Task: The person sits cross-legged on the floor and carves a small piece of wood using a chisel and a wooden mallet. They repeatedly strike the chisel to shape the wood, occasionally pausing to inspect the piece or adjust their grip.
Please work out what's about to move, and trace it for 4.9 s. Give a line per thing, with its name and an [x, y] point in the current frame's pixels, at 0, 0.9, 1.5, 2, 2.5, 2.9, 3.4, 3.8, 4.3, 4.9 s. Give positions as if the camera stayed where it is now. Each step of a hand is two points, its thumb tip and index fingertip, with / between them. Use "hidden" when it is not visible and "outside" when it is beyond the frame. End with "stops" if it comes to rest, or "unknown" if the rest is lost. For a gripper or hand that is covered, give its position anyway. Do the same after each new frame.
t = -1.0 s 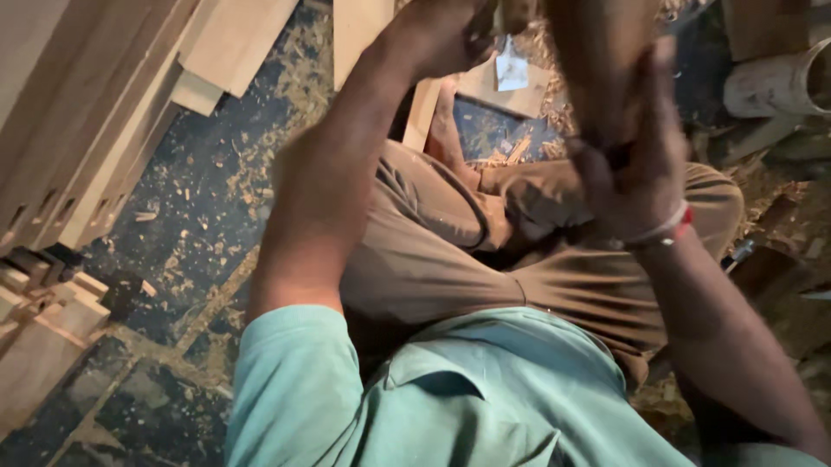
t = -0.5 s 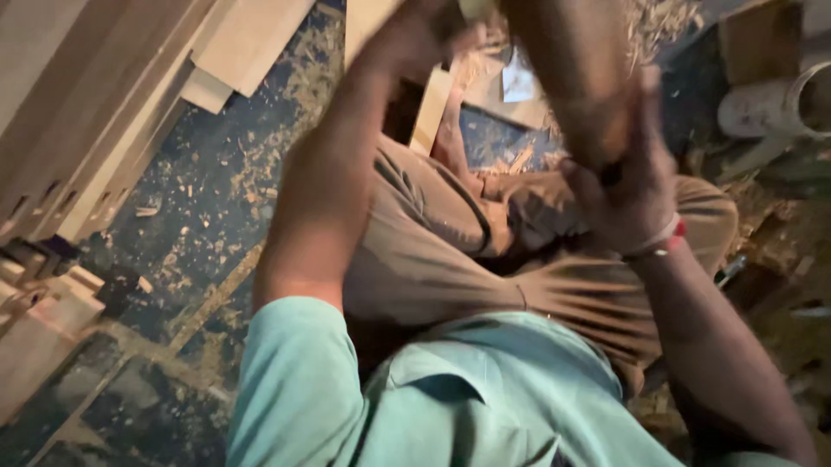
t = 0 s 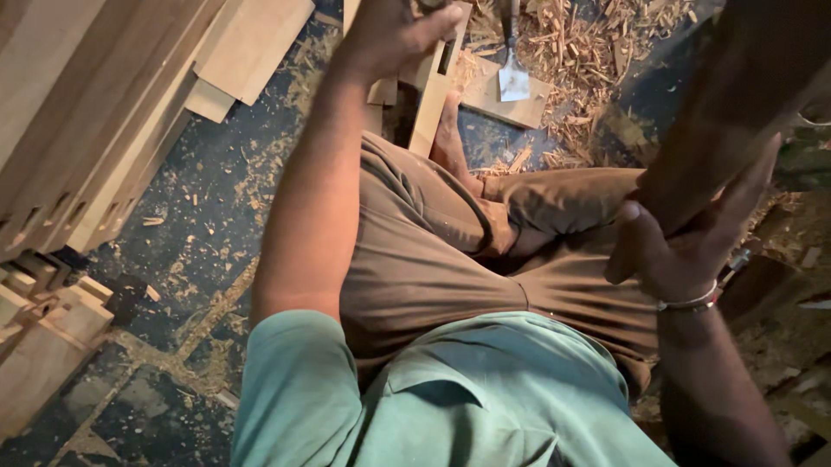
large wooden mallet: [734, 97] [597, 77] [541, 34] [711, 67] [481, 44] [503, 34] [738, 32] [585, 41] [546, 21] [512, 26]
chisel with round wooden handle: [426, 5] [481, 33] [472, 8] [407, 2] [430, 17] [447, 27] outside [488, 28] [476, 24] hidden
left hand: [461, 21]/outside [479, 54]/[471, 29] [475, 40]/[470, 16] [435, 13]/[420, 9] [448, 44]/[443, 25] [470, 49]/[469, 23] [428, 13]/outside [483, 45]/[474, 23] [476, 46]/outside [481, 51]/[477, 4]
right hand: [637, 209]/[765, 159] [568, 141]/[602, 82] [570, 141]/[599, 61] [636, 185]/[766, 120] [535, 114]/[518, 36] [546, 103]/[530, 33] [660, 153]/[764, 59] [592, 140]/[619, 68] [560, 136]/[602, 48] [557, 151]/[598, 62]

